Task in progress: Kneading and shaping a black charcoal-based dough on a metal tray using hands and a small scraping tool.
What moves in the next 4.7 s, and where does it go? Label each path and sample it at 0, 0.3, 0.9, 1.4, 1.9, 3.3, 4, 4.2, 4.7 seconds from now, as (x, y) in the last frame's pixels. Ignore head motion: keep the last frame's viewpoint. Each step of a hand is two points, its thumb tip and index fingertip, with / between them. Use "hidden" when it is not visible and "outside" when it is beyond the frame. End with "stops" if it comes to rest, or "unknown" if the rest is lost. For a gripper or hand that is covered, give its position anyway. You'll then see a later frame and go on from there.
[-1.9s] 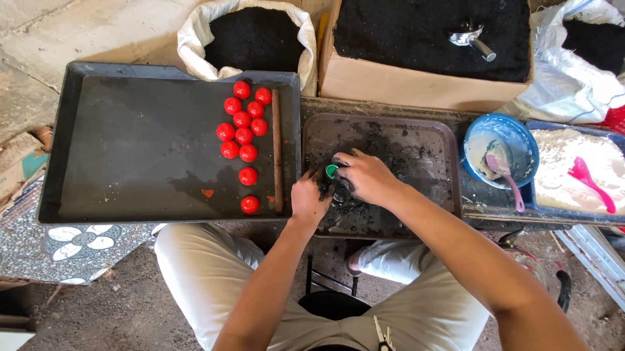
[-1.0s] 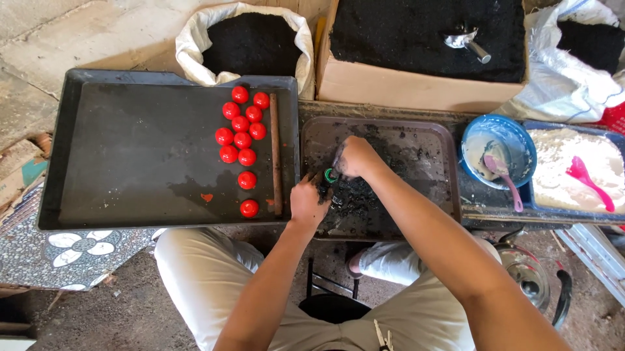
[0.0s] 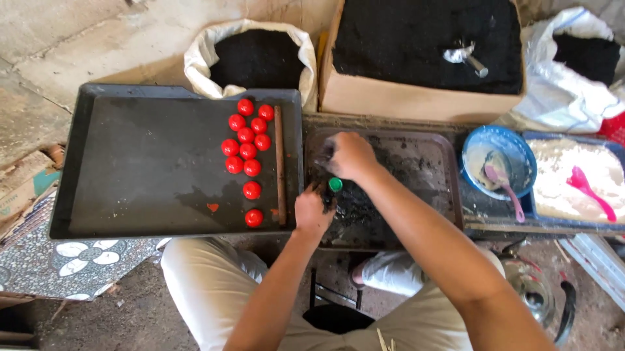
wooden stick: (280, 165) (280, 165) (278, 163) (252, 139) (338, 56) (362, 137) (366, 147) (356, 149) (362, 149)
left hand: (332, 198)/(327, 187) (335, 201)/(328, 193) (333, 200)/(329, 198) (334, 201)/(329, 183) (333, 199)/(327, 183) (332, 199)/(328, 185) (343, 185)/(339, 188) (343, 179)/(330, 193) (340, 173)/(326, 192)
right hand: (319, 164)/(324, 157) (283, 159)/(285, 160) (276, 173)/(278, 175) (266, 142)/(260, 133) (314, 79)/(311, 80) (349, 137)/(357, 130) (342, 160)/(346, 141) (349, 155)/(339, 149) (347, 155)/(346, 162)

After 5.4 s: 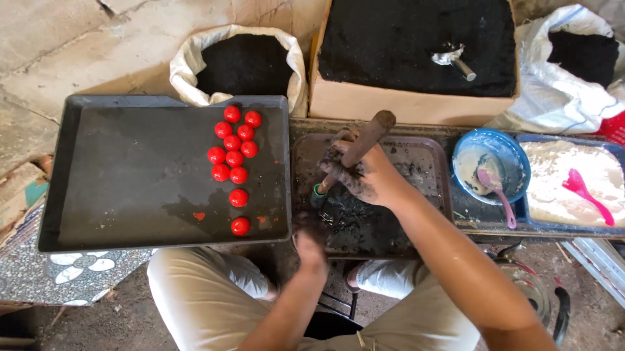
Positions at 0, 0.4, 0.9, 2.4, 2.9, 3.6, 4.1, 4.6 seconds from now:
wooden stick: (355, 152) (341, 148) (335, 158) (381, 248) (351, 243) (279, 224) (276, 225) (272, 232)
green bottle cap: (319, 190) (319, 186) (320, 185) (319, 192) (298, 200) (233, 197) (226, 198) (217, 207)
metal tube mold: (316, 200) (319, 194) (319, 194) (299, 181) (274, 184) (206, 187) (200, 188) (193, 194)
left hand: (301, 219)/(308, 220) (307, 179)/(325, 187) (311, 179)/(321, 182) (292, 177)/(303, 176) (275, 174)/(284, 175) (204, 173)/(209, 174) (199, 175)/(205, 179) (193, 179)/(198, 184)
right hand: (333, 147)/(334, 145) (332, 163)/(333, 147) (333, 183)/(343, 171) (378, 257)/(374, 257) (354, 253)/(348, 244) (287, 235)/(277, 225) (286, 234)/(277, 225) (294, 242)/(287, 236)

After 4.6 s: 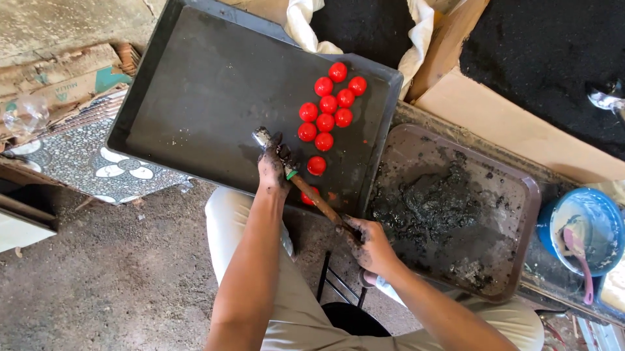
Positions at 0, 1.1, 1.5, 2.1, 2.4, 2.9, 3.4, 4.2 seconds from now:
wooden stick: (337, 220) (329, 222) (328, 202) (320, 201) (327, 207) (370, 230) (429, 253) (388, 167)
green bottle cap: (291, 175) (291, 174) (279, 133) stops
metal tube mold: (273, 152) (273, 151) (303, 163) (293, 159) (289, 158) (293, 140) (339, 161) (353, 143)
red ball: (310, 197) (310, 197) (320, 199) (335, 201) (342, 203) stops
left hand: (279, 136)/(282, 144) (279, 139)/(282, 147) (304, 159)/(312, 164) (280, 166)/(302, 153) (280, 157)/(295, 150) (299, 127)/(306, 129) (319, 149)/(336, 148) (353, 156)/(339, 152)
right hand: (357, 240)/(351, 230) (333, 246)/(331, 234) (322, 200)/(319, 196) (315, 204)/(315, 194) (328, 222)/(329, 214) (379, 249)/(375, 242) (425, 253)/(421, 250) (388, 157)/(386, 163)

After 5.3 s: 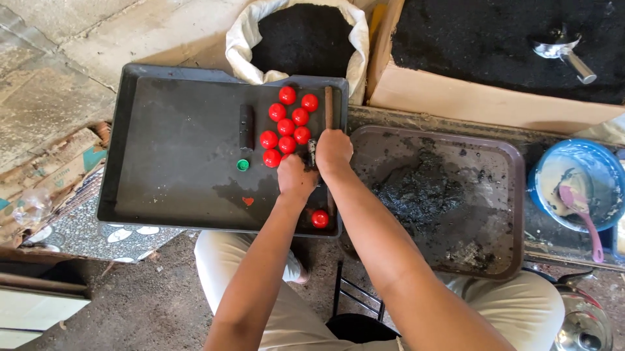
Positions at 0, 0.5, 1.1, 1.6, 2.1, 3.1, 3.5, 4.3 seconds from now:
cylindrical charcoal briquette: (246, 128) (246, 128) (246, 128) (247, 130) (246, 134) (239, 98) stops
left hand: (311, 167)/(306, 170) (288, 158)/(276, 161) (251, 146)/(230, 141) (233, 142)/(232, 141) (244, 140)/(231, 143) (225, 108)/(222, 94) (223, 113)/(223, 87) (229, 152)/(219, 135)
right hand: (328, 143)/(327, 149) (300, 129)/(296, 126) (257, 117)/(241, 106) (247, 111)/(244, 115) (246, 111)/(244, 115) (251, 102)/(251, 92) (249, 100)/(254, 91) (274, 137)/(271, 120)

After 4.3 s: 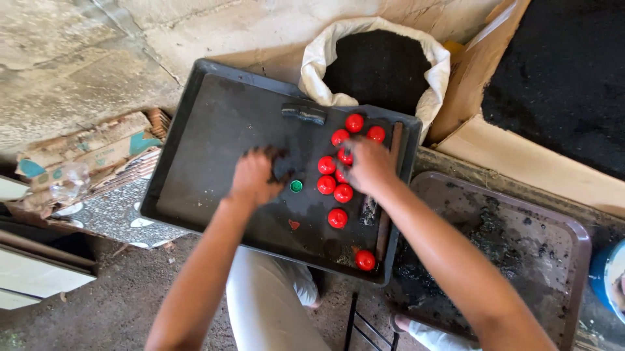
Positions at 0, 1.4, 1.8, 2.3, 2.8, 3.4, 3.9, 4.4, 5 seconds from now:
green bottle cap: (296, 186) (386, 167) stops
black charcoal dough: (483, 244) (476, 251) (462, 261) (466, 256) (455, 244) (451, 244) (452, 240) (472, 257) (453, 245)
left hand: (291, 175)/(284, 155) (385, 185)/(370, 170) (387, 176)/(376, 165) (463, 276)/(456, 241) (458, 286)/(458, 236) (458, 277)/(457, 239) (454, 268)/(451, 245) (461, 285)/(470, 254) (475, 260)/(473, 236)
right hand: (342, 170)/(342, 151) (457, 250)/(454, 252) (506, 266)/(505, 279) (517, 310)/(532, 298) (502, 295)/(510, 246) (494, 289)/(504, 249) (484, 277)/(496, 255) (532, 289)/(535, 261) (485, 279)/(494, 237)

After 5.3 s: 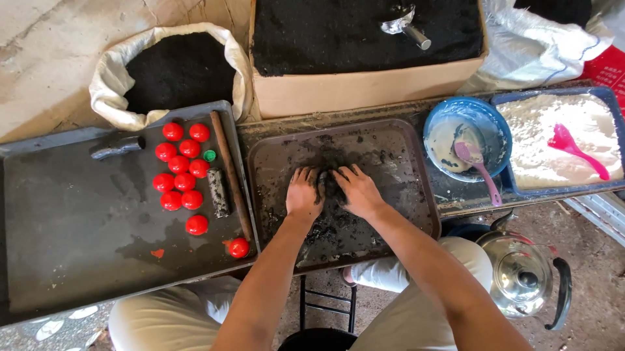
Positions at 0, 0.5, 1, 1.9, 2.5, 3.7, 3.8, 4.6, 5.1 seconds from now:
black charcoal dough: (329, 187) (336, 186) (322, 196) (312, 203) (320, 211) (336, 202) (335, 199) (332, 200) (336, 197)
left hand: (324, 180)/(319, 171) (304, 174)/(315, 177) (310, 201)/(295, 182) (337, 245)/(284, 213) (344, 239)/(285, 214) (344, 228)/(315, 174) (339, 226)/(322, 175) (333, 203)/(321, 184) (329, 211)/(318, 190)
right hand: (340, 196)/(333, 174) (348, 199)/(348, 174) (331, 184)/(336, 160) (313, 180)/(317, 170) (310, 189)/(309, 187) (364, 225)/(341, 177) (362, 222)/(337, 177) (342, 214)/(342, 192) (358, 184)/(365, 191)

